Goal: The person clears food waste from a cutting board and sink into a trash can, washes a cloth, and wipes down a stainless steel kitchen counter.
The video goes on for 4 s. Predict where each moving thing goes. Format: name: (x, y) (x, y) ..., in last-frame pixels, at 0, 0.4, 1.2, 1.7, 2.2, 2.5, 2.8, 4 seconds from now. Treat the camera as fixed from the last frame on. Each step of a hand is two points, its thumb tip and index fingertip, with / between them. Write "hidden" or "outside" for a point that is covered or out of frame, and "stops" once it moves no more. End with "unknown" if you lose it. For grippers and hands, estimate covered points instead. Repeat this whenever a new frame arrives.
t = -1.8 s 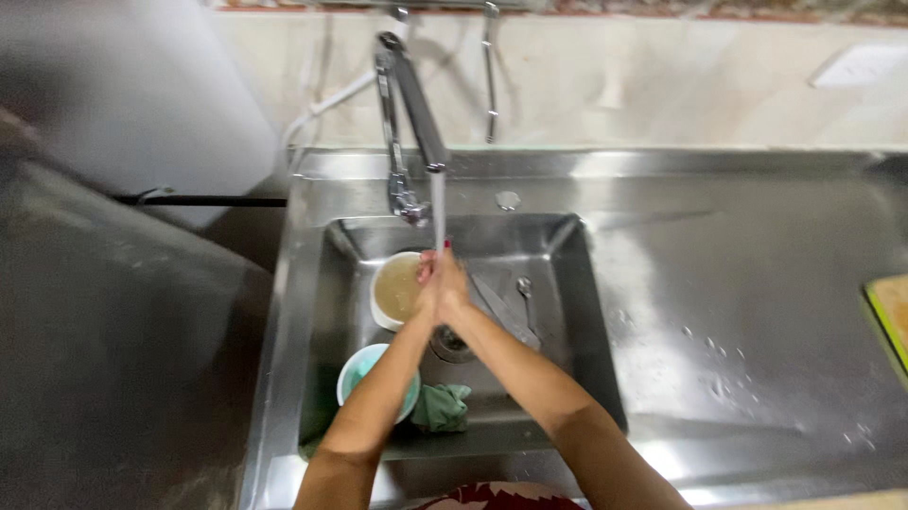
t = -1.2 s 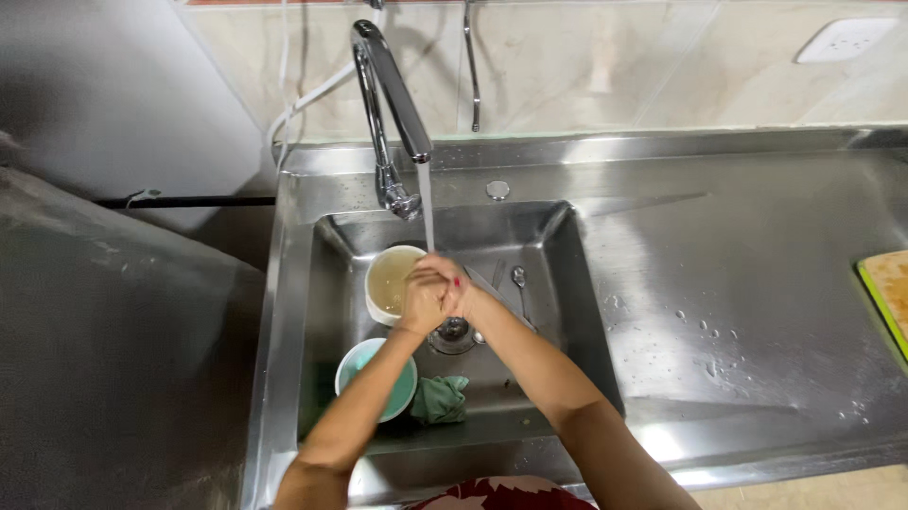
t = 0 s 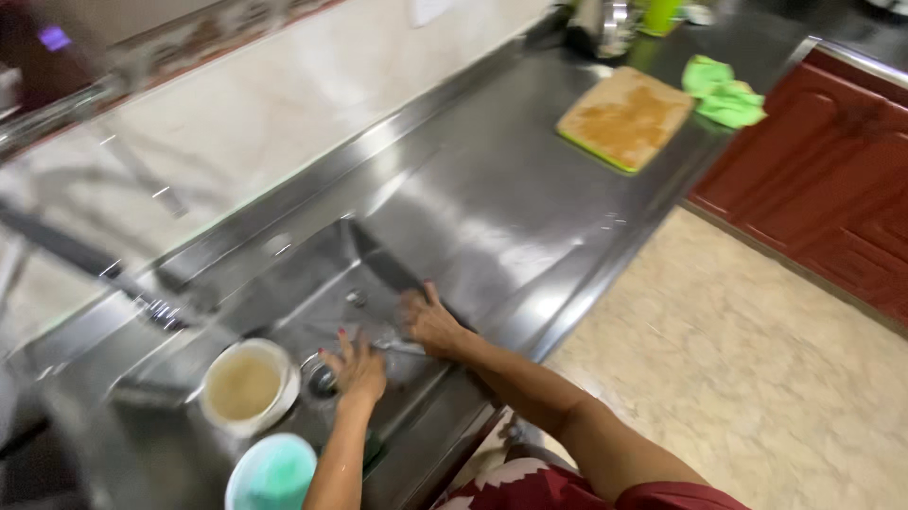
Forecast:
bright green cloth: (722, 93) (722, 93) (720, 90) (672, 75) (432, 249) (296, 349) (233, 405) (213, 404)
left hand: (385, 353)/(379, 340) (470, 287)/(458, 267) (558, 197)/(550, 191) (525, 204)/(521, 200) (374, 331)/(372, 327) (252, 402)/(266, 389) (186, 385)/(214, 375) (207, 378)/(214, 370)
right hand: (401, 345)/(402, 334) (511, 224)/(508, 201) (707, 125)/(719, 101) (681, 79)/(685, 78) (427, 226)/(419, 215) (297, 313)/(293, 302) (220, 384)/(213, 356) (198, 364)/(200, 364)

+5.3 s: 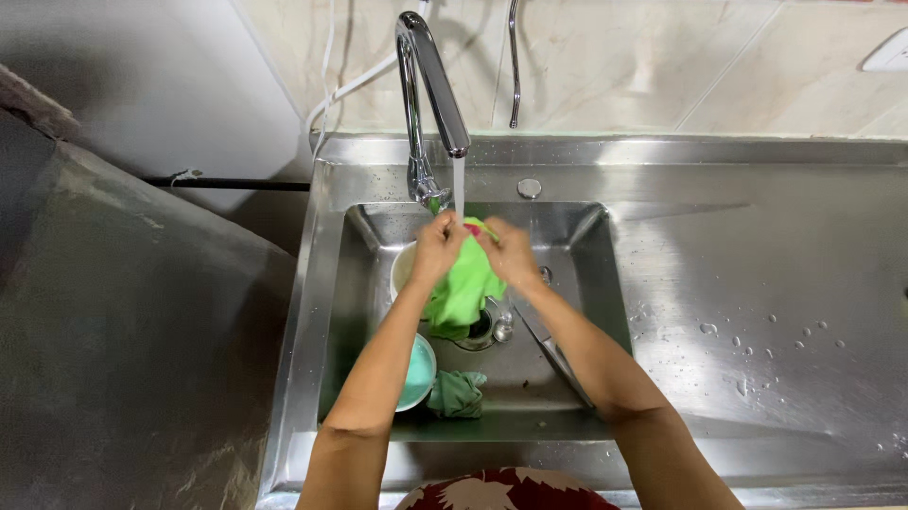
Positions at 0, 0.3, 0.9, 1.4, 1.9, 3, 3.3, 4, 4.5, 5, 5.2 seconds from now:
bright green cloth: (464, 283) (471, 278) (476, 253) (474, 257) (452, 269) (465, 279) (465, 288) (479, 289) (492, 276) (482, 274) (482, 260)
left hand: (464, 232)/(465, 231) (474, 237)/(472, 244) (461, 245)/(463, 254) (444, 226)/(455, 228) (432, 243)/(444, 234) (451, 259)/(451, 262) (472, 254)/(467, 247) (462, 256)/(464, 248) (452, 259)/(456, 251) (480, 279)/(463, 277) (480, 303)/(461, 265)
right hand: (474, 240)/(476, 239) (472, 235)/(477, 214) (491, 205)/(485, 196) (512, 268)/(497, 271) (493, 262)/(482, 269) (484, 242)/(477, 258) (463, 279)/(466, 252) (466, 280)/(472, 270) (504, 240)/(506, 208) (486, 231)/(486, 236) (488, 227)/(484, 226)

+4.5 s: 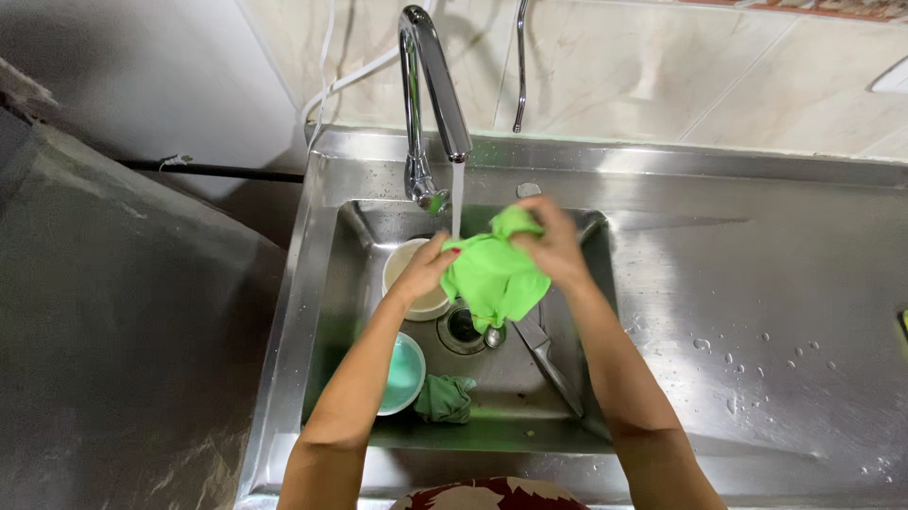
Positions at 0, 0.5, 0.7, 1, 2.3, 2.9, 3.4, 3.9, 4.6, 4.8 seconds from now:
bright green cloth: (495, 272) (485, 270) (486, 256) (487, 237) (464, 275) (451, 276) (453, 292) (472, 316) (477, 288) (480, 311)
left hand: (455, 254)/(460, 246) (483, 275)/(465, 273) (481, 298)/(463, 260) (477, 273)/(469, 257) (443, 256)/(480, 270) (465, 273)/(462, 271) (470, 294)/(469, 284) (476, 312)/(487, 316) (528, 328)/(517, 328) (508, 318)/(501, 318)
right hand: (509, 237)/(513, 205) (493, 227)/(492, 232) (495, 223)/(491, 222) (510, 223)/(503, 223) (471, 308)/(453, 278) (446, 226)/(462, 213) (441, 197)/(441, 223) (496, 275)/(454, 267) (463, 285)/(466, 274) (465, 294)/(482, 262)

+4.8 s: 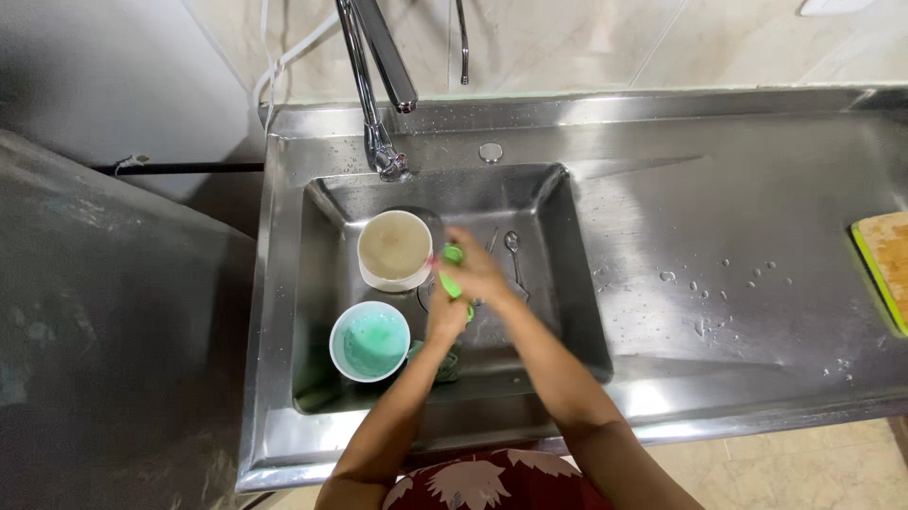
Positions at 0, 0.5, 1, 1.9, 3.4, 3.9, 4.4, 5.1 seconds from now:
bright green cloth: (453, 279) (475, 302) (463, 316) hidden (468, 304) (484, 285) (495, 274) (534, 323)
left hand: (480, 282)/(474, 285) (491, 300)/(494, 307) (492, 296)/(487, 287) (353, 384)/(355, 375) (488, 316)/(459, 284) (420, 258)/(429, 255) (470, 236)/(475, 212) (491, 294)/(513, 310)
right hand: (435, 264)/(449, 230) (480, 236)/(483, 265) (431, 243)/(438, 262) (432, 296)/(439, 303) (483, 290)/(487, 270) (529, 285)/(537, 273) (543, 314)/(545, 303) (557, 312)/(565, 307)

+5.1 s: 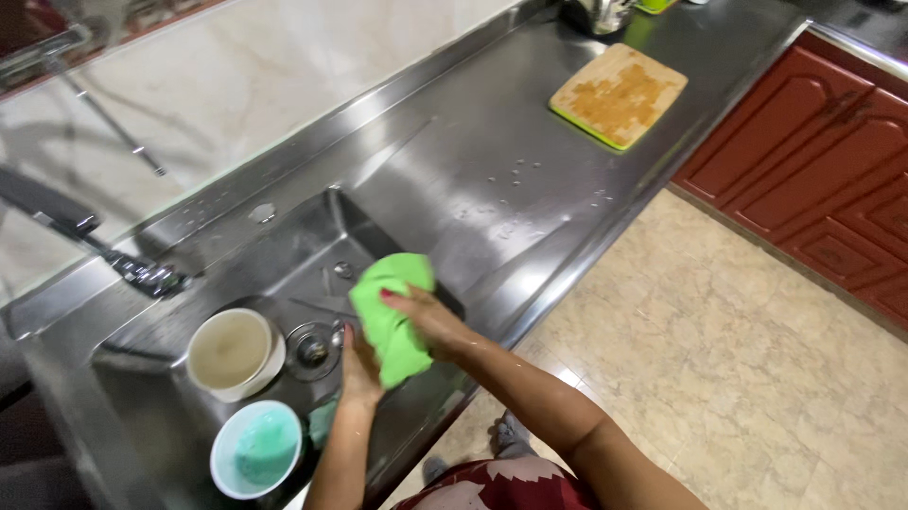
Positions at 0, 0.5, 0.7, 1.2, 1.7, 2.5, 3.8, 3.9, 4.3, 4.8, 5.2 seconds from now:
bright green cloth: (393, 316) (497, 289) (572, 264) (645, 240) (724, 205) (747, 66) (718, 74) (711, 82) (660, 120) (576, 225) (488, 285)
wooden cutting board with green edge: (619, 95) (619, 95) (619, 95) (619, 95) (619, 95) (619, 95) (639, 123) (640, 125) (584, 172) (432, 356) (259, 464)
left hand: (352, 321)/(380, 320) (522, 281)/(536, 272) (576, 269)/(560, 238) (545, 235)/(553, 230) (598, 183)/(599, 189) (592, 139)/(584, 156) (636, 142)/(618, 141) (635, 149)/(620, 148) (608, 228)/(580, 226) (487, 430)/(461, 437) outside
right hand: (381, 293)/(399, 286) (549, 257)/(522, 232) (573, 244)/(549, 223) (666, 227)/(649, 211) (779, 209)/(768, 192) (750, 54)/(757, 39) (709, 67)/(702, 60) (708, 74)/(698, 69) (655, 116)/(644, 114) (583, 212)/(575, 211) (492, 270)/(472, 267)

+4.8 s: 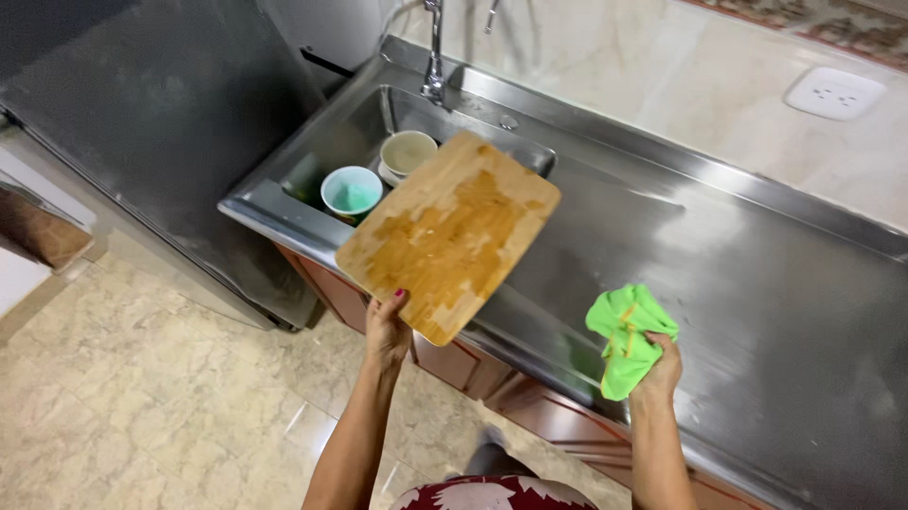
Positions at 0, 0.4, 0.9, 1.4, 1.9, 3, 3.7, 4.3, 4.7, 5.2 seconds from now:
bright green cloth: (629, 334) (530, 278) (479, 250) (451, 241) (441, 237) (576, 315) (614, 330) (720, 344) (877, 480) (753, 308)
wooden cutting board with green edge: (448, 237) (355, 163) (345, 117) (364, 99) (376, 133) (376, 133) hidden hidden hidden hidden
left hand: (405, 287)/(397, 274) (330, 210)/(319, 212) (325, 150)/(317, 146) (339, 128)/(343, 133) (347, 136)/(369, 163) (555, 230)/(555, 232) (611, 258)/(600, 246) (670, 268)/(648, 253) (736, 305)/(713, 282) (720, 285)/(688, 265)
right hand: (644, 333)/(644, 330) (543, 272)/(541, 261) (488, 245)/(493, 234) (457, 235)/(462, 228) (448, 236)/(452, 237) (548, 287)/(570, 273) (586, 302)/(605, 287) (708, 323)/(724, 314) (824, 441)/(869, 432) (721, 294)/(759, 283)

